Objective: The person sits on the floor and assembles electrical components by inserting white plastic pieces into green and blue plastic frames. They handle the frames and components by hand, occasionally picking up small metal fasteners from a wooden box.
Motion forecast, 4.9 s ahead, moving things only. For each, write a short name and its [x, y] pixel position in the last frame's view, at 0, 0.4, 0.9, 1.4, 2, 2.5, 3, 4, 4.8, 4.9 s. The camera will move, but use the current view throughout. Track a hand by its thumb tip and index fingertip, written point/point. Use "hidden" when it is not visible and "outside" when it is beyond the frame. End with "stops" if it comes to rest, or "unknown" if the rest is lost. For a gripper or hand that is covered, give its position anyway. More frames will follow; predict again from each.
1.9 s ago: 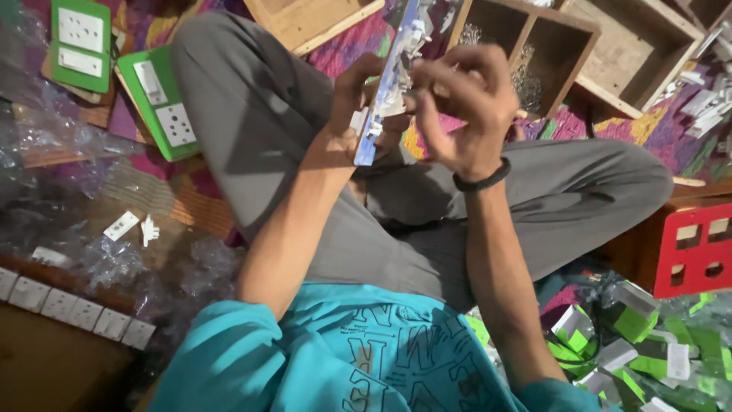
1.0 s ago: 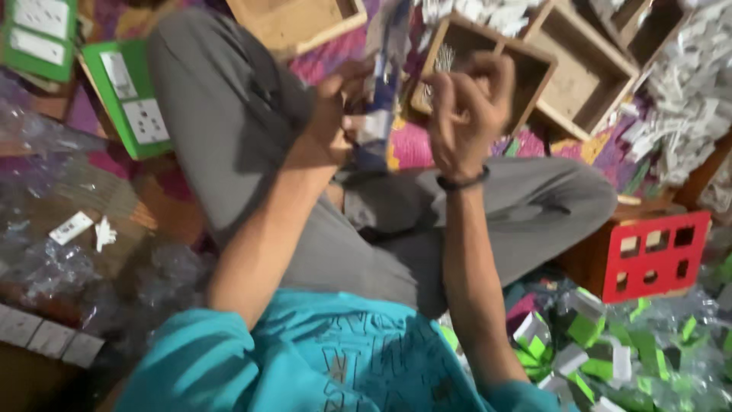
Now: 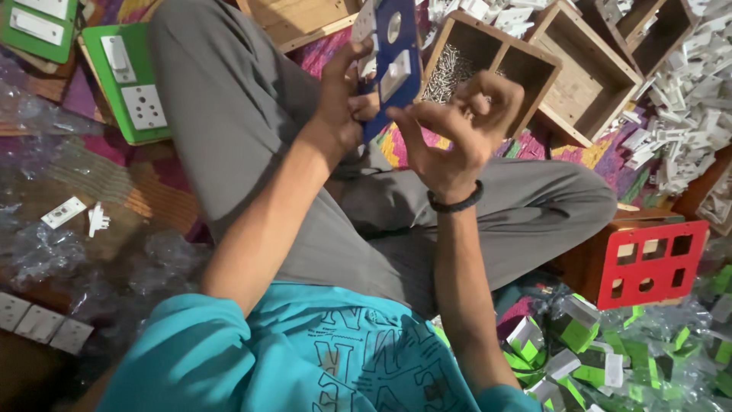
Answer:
blue switchboard plate: [389, 48] [386, 51] [390, 51] [392, 46] [386, 53] [377, 59] [377, 58] [380, 50] stops
white rocker switch: [396, 74] [388, 76] [395, 77] [401, 80] [397, 86] [384, 91] [388, 86] [407, 84] [407, 73] [405, 72]
left hand: [363, 41]/[389, 60] [361, 41]/[388, 63] [361, 45]/[384, 60] [366, 45]/[388, 62] [350, 52]/[361, 60] [352, 54]/[358, 67] [351, 52]/[361, 61] [355, 50]/[351, 67] [357, 45]/[357, 60] [356, 42]/[355, 64]
right hand: [387, 108]/[422, 93] [391, 110]/[418, 66] [435, 96]/[426, 63] [444, 89]/[439, 63] [441, 86]/[441, 71] [421, 88]/[429, 75] [424, 87]/[416, 77] [441, 74]/[434, 55] [430, 79]/[423, 71] [433, 75]/[421, 71]

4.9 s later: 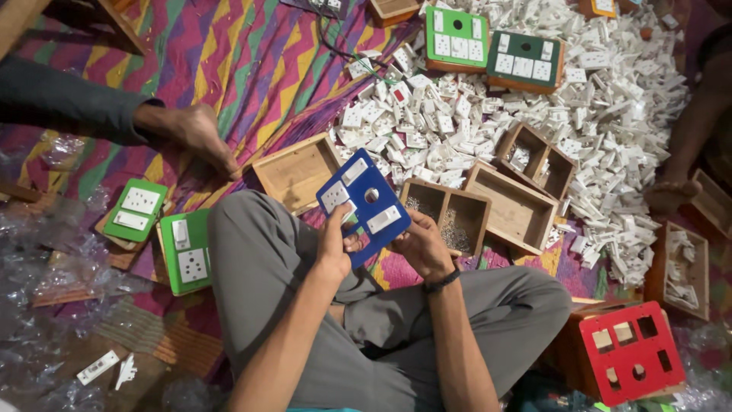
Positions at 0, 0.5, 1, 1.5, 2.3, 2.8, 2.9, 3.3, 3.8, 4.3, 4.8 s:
blue switchboard plate: [363, 207] [358, 201] [350, 200] [352, 210] [363, 200] [372, 204] [365, 205] [376, 202] [375, 196] [387, 187] [355, 176]
white rocker switch: [383, 219] [385, 215] [386, 215] [395, 212] [400, 207] [405, 218] [401, 214] [402, 207] [441, 199] hidden hidden
left hand: [346, 204]/[346, 218] [344, 204]/[339, 209] [344, 207]/[329, 204] [368, 226]/[365, 225] [379, 224]/[380, 231] [386, 231]/[385, 234] [381, 228]/[380, 234] [388, 230]/[386, 234] [393, 208]/[391, 207] [393, 187]/[394, 185] [354, 198]/[362, 190]
right hand: [404, 218]/[395, 216] [423, 205]/[402, 209] [404, 209]/[396, 205] [409, 200]/[399, 198] [411, 201]/[415, 197] [420, 208]/[422, 207] [427, 205]/[429, 202] [405, 210]/[411, 216] [452, 195]/[447, 195] outside/[180, 406] [495, 200]/[488, 197]

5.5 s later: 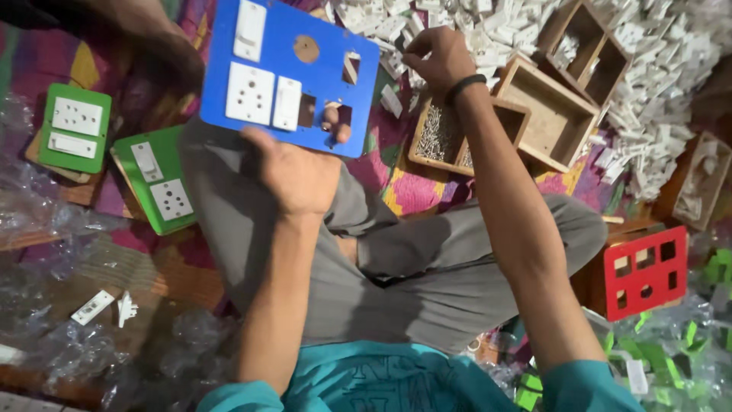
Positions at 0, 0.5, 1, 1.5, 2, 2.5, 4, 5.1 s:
blue switchboard plate: [292, 74] [274, 100] [315, 96] [327, 108] [326, 107] [350, 116] [388, 151] [413, 155]
white rocker switch: hidden hidden hidden hidden [389, 139] [422, 108] [365, 113] [409, 122]
left hand: [246, 128]/[301, 94] [237, 145]/[269, 113] [275, 167]/[285, 107] [225, 121]/[287, 78] [247, 141]/[292, 94] [307, 141]/[311, 84] [352, 106]/[361, 102] [392, 130]/[402, 124]
right hand: [410, 57]/[413, 50] [383, 43]/[399, 40] [380, 66]/[385, 59] [435, 68]/[443, 64] [395, 148]/[393, 137] [424, 115]/[432, 100] [435, 125]/[437, 120] [413, 139]/[416, 132]

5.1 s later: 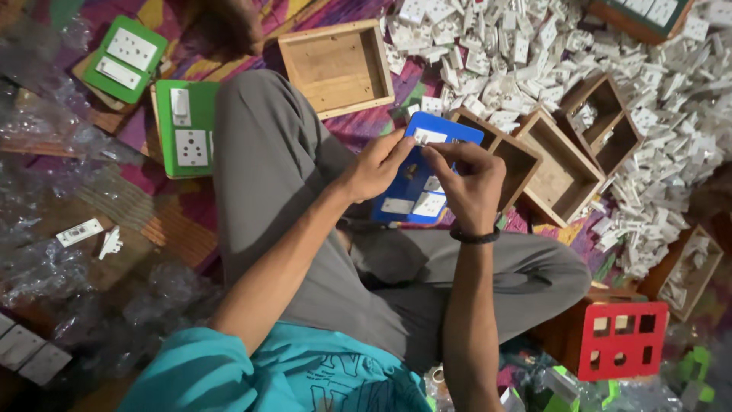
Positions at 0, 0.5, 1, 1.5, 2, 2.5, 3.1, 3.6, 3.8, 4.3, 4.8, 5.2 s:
blue switchboard plate: [426, 169] [408, 179] [391, 187] [381, 158] [348, 162] [345, 189] [351, 179] [355, 176] [355, 179] [327, 174] [330, 172] [336, 173]
white rocker switch: [430, 137] [409, 130] [389, 124] [371, 118] [355, 118] [384, 145] [392, 143] [395, 141] [395, 142] [372, 135] [372, 134] [379, 133]
left hand: [412, 141]/[422, 140] [398, 147]/[393, 155] [387, 151]/[395, 141] [355, 115]/[365, 106] [345, 111]/[373, 102] [368, 130]/[393, 140] [371, 135]/[392, 148] [375, 134]/[391, 146] [375, 135]/[388, 149] [366, 127]/[382, 142] [357, 126]/[376, 139] [356, 136]/[378, 147]
right hand: [430, 152]/[434, 147] [418, 153]/[416, 143] [414, 152]/[415, 141] [520, 152]/[522, 144] [484, 141]/[502, 126] [415, 147]/[426, 135] [418, 153]/[433, 132] [417, 151]/[423, 132] [415, 149]/[416, 134] [390, 146]/[387, 138] [384, 145]/[394, 133] [392, 148]/[404, 137]

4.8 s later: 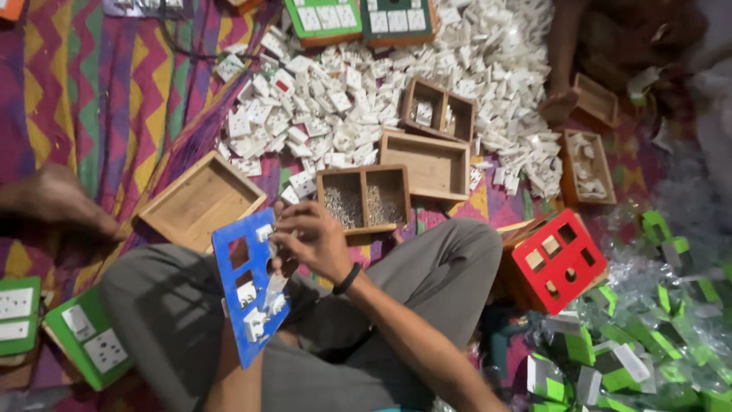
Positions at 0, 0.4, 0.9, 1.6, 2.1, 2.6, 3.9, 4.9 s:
blue switchboard plate: [252, 284] [257, 282] [279, 260] [275, 168] [219, 180] [176, 190] [198, 181] [248, 170]
white rocker switch: [264, 233] [267, 230] [275, 218] [312, 146] [269, 172] [223, 167] [248, 169] [293, 162]
white rocker switch: hidden hidden hidden hidden hidden hidden [291, 125] [259, 197]
left hand: [252, 233]/[274, 233] [256, 242]/[278, 238] [254, 218]/[271, 206] [265, 215]/[261, 197] [205, 215]/[209, 198] [190, 224]/[177, 207] [195, 218]/[214, 196] [258, 204]/[245, 192]
right hand: [275, 237]/[277, 223] [280, 236]/[283, 223] [302, 206]/[299, 198] [311, 212]/[308, 202] [325, 140]/[321, 129] [293, 143]/[300, 140] [302, 134]/[302, 119] [346, 205]/[346, 195]

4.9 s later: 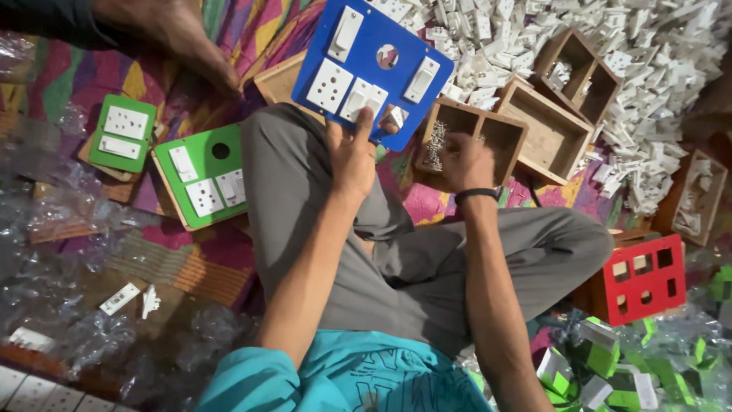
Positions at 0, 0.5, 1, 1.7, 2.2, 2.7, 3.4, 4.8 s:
blue switchboard plate: [372, 71] [381, 75] [420, 100] [408, 114] [397, 99] [375, 104] [409, 133] [404, 133]
white rocker switch: [421, 79] [428, 91] [465, 125] [448, 135] [436, 126] [381, 142] hidden hidden
white rocker switch: [372, 104] [378, 107] [412, 129] [403, 136] [390, 124] [392, 141] [395, 166] [396, 162]
left hand: [369, 112]/[358, 94] [375, 112]/[362, 93] [409, 138]/[403, 122] [403, 142]/[395, 129] [389, 129]/[379, 113] [365, 124]/[380, 123] [392, 146]/[404, 156] [387, 135]/[401, 152]
right hand: [441, 145]/[445, 135] [452, 141]/[451, 135] [431, 131]/[441, 129] [419, 142]/[426, 137] [461, 136]/[463, 132] [470, 166]/[479, 164] [419, 165]/[420, 156] [424, 164]/[423, 152]

